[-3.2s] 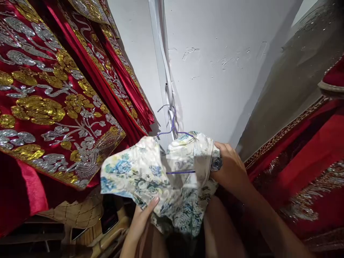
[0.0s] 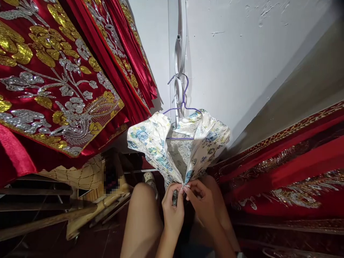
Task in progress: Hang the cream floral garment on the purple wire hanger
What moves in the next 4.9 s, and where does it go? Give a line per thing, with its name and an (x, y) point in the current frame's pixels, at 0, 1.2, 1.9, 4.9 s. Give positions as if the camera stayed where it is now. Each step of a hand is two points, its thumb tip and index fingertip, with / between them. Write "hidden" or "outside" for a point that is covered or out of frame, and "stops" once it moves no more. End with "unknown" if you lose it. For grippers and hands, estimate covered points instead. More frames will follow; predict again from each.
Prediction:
cream floral garment: (177, 147) (175, 146) (171, 151) (195, 176)
left hand: (182, 190)/(184, 190) (181, 190)/(184, 188) (181, 192)/(184, 192) (207, 198)/(217, 189)
right hand: (184, 186)/(185, 189) (188, 173)/(188, 177) (187, 130)/(189, 136) unknown

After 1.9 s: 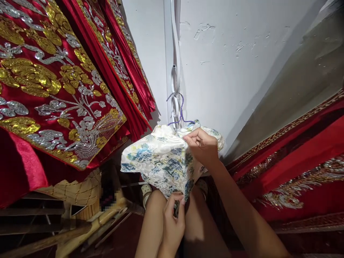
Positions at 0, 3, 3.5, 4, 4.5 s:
cream floral garment: (171, 159) (195, 183) (183, 180) (175, 179) (173, 160)
left hand: (182, 200)/(185, 200) (207, 203)/(216, 194) unknown

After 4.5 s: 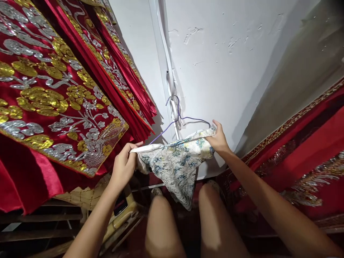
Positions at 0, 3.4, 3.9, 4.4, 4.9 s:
cream floral garment: (176, 163) hidden (170, 183) (163, 175) (167, 174)

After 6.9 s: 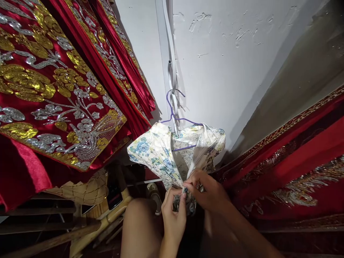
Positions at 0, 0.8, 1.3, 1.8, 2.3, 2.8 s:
left hand: (183, 195)/(185, 196) (181, 201)/(182, 204) (185, 199)/(186, 204) (184, 198)/(186, 203) (185, 198)/(187, 203) (186, 199)/(188, 205)
right hand: (188, 182)/(195, 189) (181, 143)/(186, 145) (178, 155)/(177, 152) (178, 155)/(178, 152) (183, 153)/(181, 149) (186, 152)/(182, 153)

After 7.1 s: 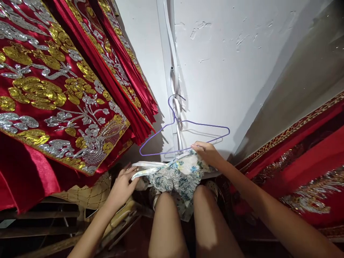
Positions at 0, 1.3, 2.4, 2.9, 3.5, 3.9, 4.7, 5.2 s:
cream floral garment: (175, 176) (198, 166) (164, 208) (166, 184) (174, 165) (167, 172) (169, 172) (171, 168)
purple wire hanger: (181, 133) (176, 128) (138, 182) (198, 142) (179, 132) stops
left hand: (139, 175)/(143, 174) (145, 137)/(139, 137) (142, 145)/(155, 163) unknown
right hand: (192, 145)/(198, 153) (222, 139)/(224, 151) (192, 207)/(175, 168) (210, 167)/(212, 149) (207, 179)/(207, 166) (189, 198)/(191, 189) (197, 196)/(196, 195) (191, 202)/(193, 204)

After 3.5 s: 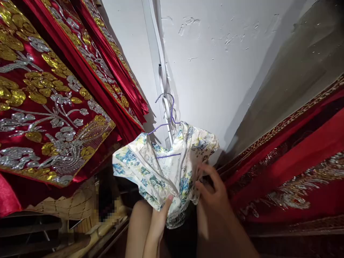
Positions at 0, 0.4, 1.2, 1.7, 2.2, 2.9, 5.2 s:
cream floral garment: (166, 168) (158, 176) (159, 176) (161, 172) (172, 157) (166, 164) (177, 205)
left hand: (169, 194)/(165, 185) (174, 204)/(164, 189) (167, 203)/(158, 191) (161, 205)/(140, 205) (180, 206)/(182, 210) (171, 175)/(172, 165) unknown
right hand: (198, 182)/(198, 169) (181, 202)/(183, 193) (188, 200)/(188, 199) (182, 207)/(184, 209) (187, 186)/(190, 193) (188, 141)/(193, 146) (185, 171)/(189, 174)

